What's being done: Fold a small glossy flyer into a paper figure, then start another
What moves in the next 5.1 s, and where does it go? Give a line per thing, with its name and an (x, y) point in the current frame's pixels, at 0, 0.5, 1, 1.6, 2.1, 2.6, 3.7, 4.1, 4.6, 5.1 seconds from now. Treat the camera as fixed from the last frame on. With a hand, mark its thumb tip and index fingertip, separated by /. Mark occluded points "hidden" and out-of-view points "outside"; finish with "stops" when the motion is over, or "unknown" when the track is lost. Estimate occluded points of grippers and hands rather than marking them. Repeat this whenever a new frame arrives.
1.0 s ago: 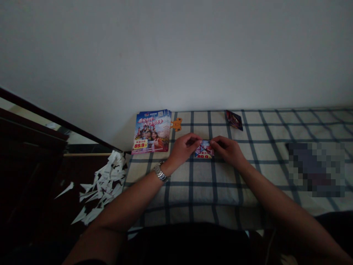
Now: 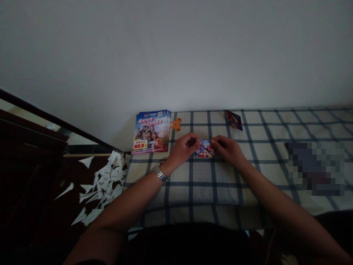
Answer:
left hand: (202, 143)/(200, 142) (201, 145)/(200, 143) (204, 146)/(201, 145) (205, 148)/(205, 147) (203, 147)/(202, 147) (204, 148)/(202, 149) (203, 144)/(201, 145) (200, 140)/(198, 142) (202, 143)/(202, 143) (203, 145)/(204, 143)

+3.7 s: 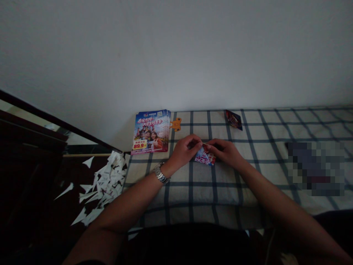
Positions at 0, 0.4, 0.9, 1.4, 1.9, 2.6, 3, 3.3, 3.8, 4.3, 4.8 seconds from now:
right hand: (207, 148)/(205, 149) (209, 145)/(207, 144) (209, 144)/(209, 145) (209, 145)/(208, 145) (212, 142)/(212, 144) (211, 142)/(211, 144) (210, 143)/(212, 147) (210, 145)/(212, 148) (210, 145)/(210, 150) (210, 144)/(213, 152) (208, 148)/(209, 151)

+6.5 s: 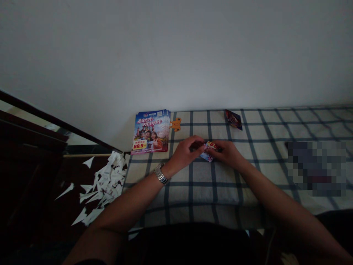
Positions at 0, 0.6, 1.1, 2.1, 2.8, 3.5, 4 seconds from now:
small folded glossy flyer: (209, 151) (208, 146) (209, 144) (203, 140) (203, 139) (205, 142) (204, 142)
left hand: (206, 148)/(205, 145) (202, 141)/(197, 141) (205, 145)/(199, 145) (201, 141)/(198, 143) (202, 141)/(198, 145) (202, 144)/(200, 142) (198, 142)/(201, 140)
right hand: (206, 150)/(211, 153) (208, 148)/(209, 142) (209, 146)/(209, 147) (210, 145)/(210, 149) (212, 142)/(211, 149) (211, 144)/(210, 141) (211, 144)/(209, 141)

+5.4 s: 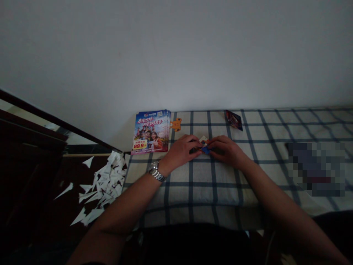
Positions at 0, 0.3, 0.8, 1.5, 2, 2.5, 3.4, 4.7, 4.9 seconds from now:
right hand: (210, 153)/(207, 150) (210, 154)/(206, 151) (210, 153)/(206, 151) (212, 148)/(208, 147) (211, 147)/(208, 144) (209, 146)/(206, 145) (208, 148)/(205, 139) (209, 148)/(208, 142) (209, 147)/(209, 147)

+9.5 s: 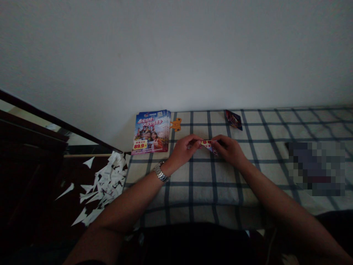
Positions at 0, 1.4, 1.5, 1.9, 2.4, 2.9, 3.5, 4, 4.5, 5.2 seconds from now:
right hand: (211, 142)/(211, 144) (209, 147)/(208, 149) (209, 148)/(208, 149) (210, 145)/(208, 143) (211, 145)/(210, 147) (208, 150)/(208, 152) (212, 144)/(210, 142) (212, 142)/(211, 143) stops

